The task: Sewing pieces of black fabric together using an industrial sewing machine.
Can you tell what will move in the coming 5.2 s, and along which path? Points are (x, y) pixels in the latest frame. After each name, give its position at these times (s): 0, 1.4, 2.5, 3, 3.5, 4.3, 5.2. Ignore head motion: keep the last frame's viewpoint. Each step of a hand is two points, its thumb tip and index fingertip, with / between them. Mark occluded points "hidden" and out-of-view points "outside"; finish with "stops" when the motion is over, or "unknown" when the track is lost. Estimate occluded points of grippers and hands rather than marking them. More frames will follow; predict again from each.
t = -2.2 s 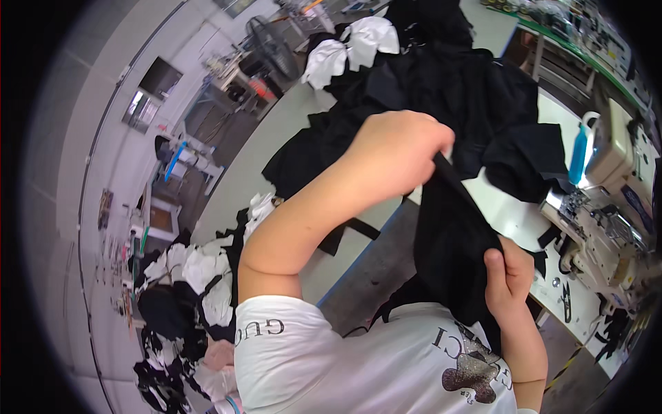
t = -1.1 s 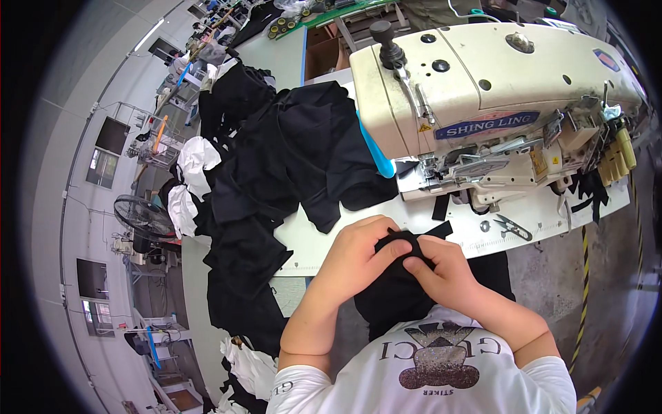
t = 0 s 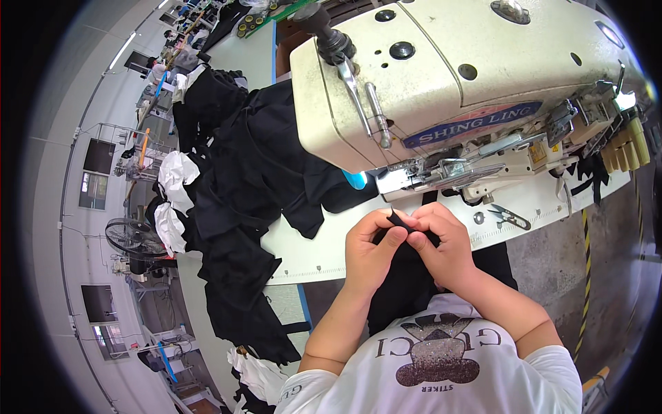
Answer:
black fabric garment: (401, 271) (410, 270) (414, 264) (415, 262) (415, 264) (415, 263) (414, 255)
left hand: (403, 227)/(403, 228) (426, 212)/(418, 197) (427, 203)/(414, 190) (422, 207)/(407, 191) (436, 220)/(415, 191) (434, 222)/(414, 194) (414, 227)/(380, 187)
right hand: (405, 235)/(413, 226) (422, 201)/(421, 207) (421, 199)/(414, 194) (422, 195)/(414, 193) (423, 194)/(415, 197) (421, 197)/(414, 200) (422, 203)/(421, 211)

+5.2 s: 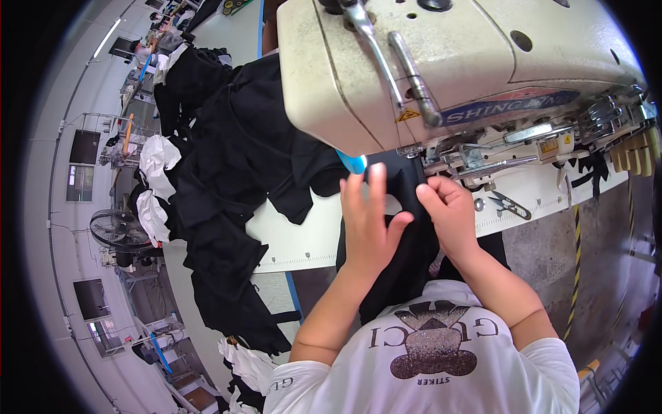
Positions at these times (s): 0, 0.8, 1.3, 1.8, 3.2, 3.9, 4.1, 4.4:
black fabric garment: (410, 243) (338, 221) (361, 235) (361, 237) (382, 247) (391, 243) (395, 239) (395, 234)
left hand: (411, 214)/(374, 170) (376, 256)/(375, 219) (343, 226)/(352, 208) (352, 229)/(346, 216) (391, 154)/(401, 145) (389, 197)/(415, 173) stops
right hand: (419, 187)/(417, 196) (375, 328)/(368, 303) (408, 192)/(389, 178) (378, 195)/(377, 189) (431, 163)/(428, 158) (425, 220)/(422, 213) (424, 220)/(422, 212) (426, 215)/(423, 206)

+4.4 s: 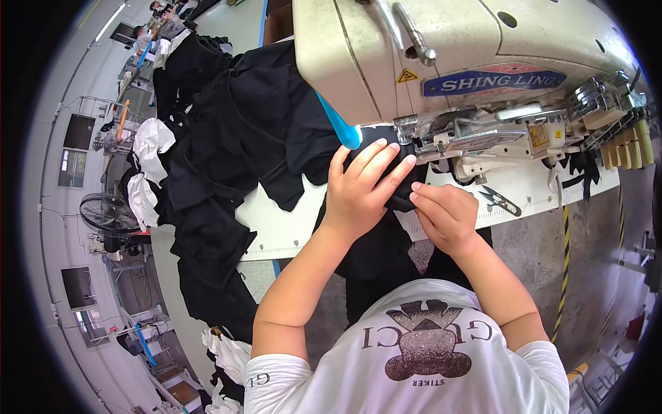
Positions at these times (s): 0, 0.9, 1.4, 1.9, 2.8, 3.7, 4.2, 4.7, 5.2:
black fabric garment: (387, 223) (381, 223) (377, 181) (355, 196) (361, 220) (394, 235) (379, 224) (392, 223) (390, 220)
left hand: (380, 182)/(412, 159) (383, 178)/(408, 159) (362, 207)/(370, 183) (350, 222)/(343, 202) (336, 210)/(339, 212) (392, 181)/(407, 157) (385, 145)/(394, 130) (382, 180)/(414, 156) (380, 188)/(412, 166)
right hand: (418, 205)/(416, 195) (417, 183)/(413, 173) (414, 176)/(411, 168) (380, 204)/(376, 192) (377, 190)/(380, 188) (428, 212)/(421, 199) (426, 151)/(417, 144) (418, 214)/(414, 205) (418, 214)/(413, 204)

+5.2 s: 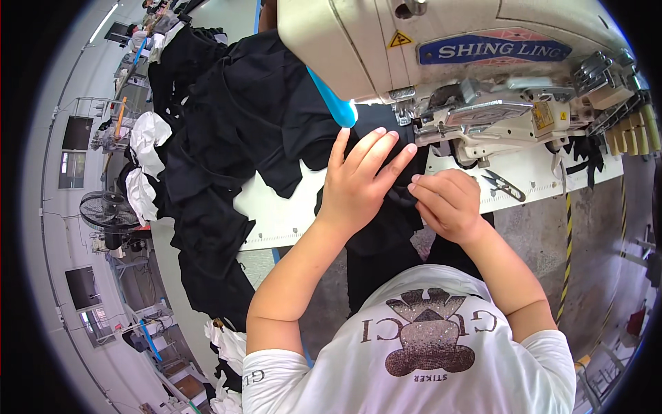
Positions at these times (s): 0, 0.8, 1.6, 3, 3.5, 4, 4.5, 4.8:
black fabric garment: (391, 205) (392, 188) (387, 185) (355, 198) (362, 168) (388, 193) (378, 198) (388, 195)
left hand: (380, 172)/(412, 148) (380, 169)/(411, 145) (383, 158)/(401, 138) (348, 203)/(340, 193) (388, 212)/(380, 186) (391, 140)/(405, 128) (387, 131)/(400, 122) (389, 163)/(410, 144)
right hand: (420, 199)/(415, 187) (421, 184)/(415, 170) (419, 163)/(411, 151) (368, 188)/(374, 181) (406, 205)/(402, 192) (427, 161)/(422, 153) (426, 162)/(427, 152) (420, 201)/(416, 191)

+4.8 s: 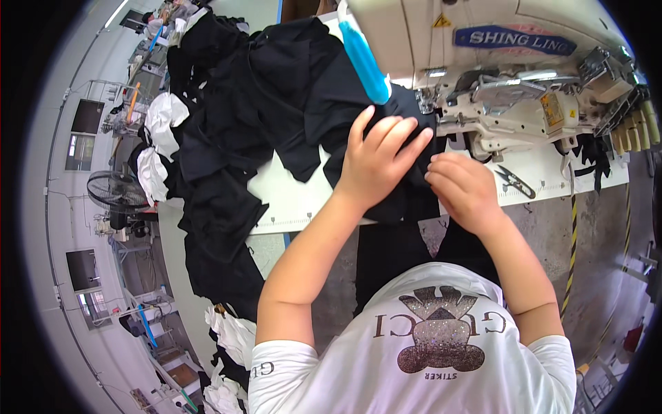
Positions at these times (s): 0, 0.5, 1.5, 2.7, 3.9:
black fabric garment: (405, 181) (413, 183) (410, 176) (390, 154) (393, 165)
left hand: (408, 150)/(428, 133) (399, 165)/(430, 139) (403, 154)/(426, 137) (355, 180)/(360, 161) (354, 167)/(372, 149)
right hand: (435, 188)/(433, 178) (434, 192)/(431, 182) (433, 171)/(431, 157) (428, 147)/(423, 136) (425, 145)/(420, 135)

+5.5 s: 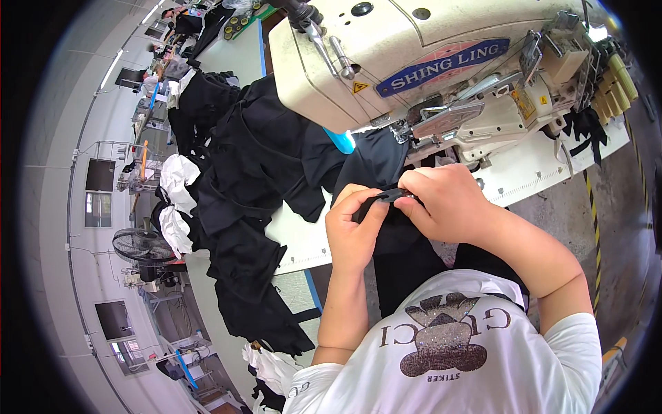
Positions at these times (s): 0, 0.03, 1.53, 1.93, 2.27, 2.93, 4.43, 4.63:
black fabric garment: (378, 181) (378, 181) (375, 187) (372, 205) (370, 208) (376, 186) (402, 206) (404, 201)
left hand: (384, 201)/(382, 192) (384, 201)/(382, 192) (359, 202)/(322, 177) (358, 219)/(346, 208) (359, 222)/(351, 207) (399, 217)/(391, 208) (413, 176)/(414, 174) (406, 180)/(414, 167)
right hand: (400, 203)/(410, 192) (400, 203)/(411, 192) (508, 178)/(508, 161) (387, 188)/(372, 182) (382, 195)/(377, 188) (412, 207)/(404, 196) (429, 217)/(424, 207) (427, 216)/(423, 207)

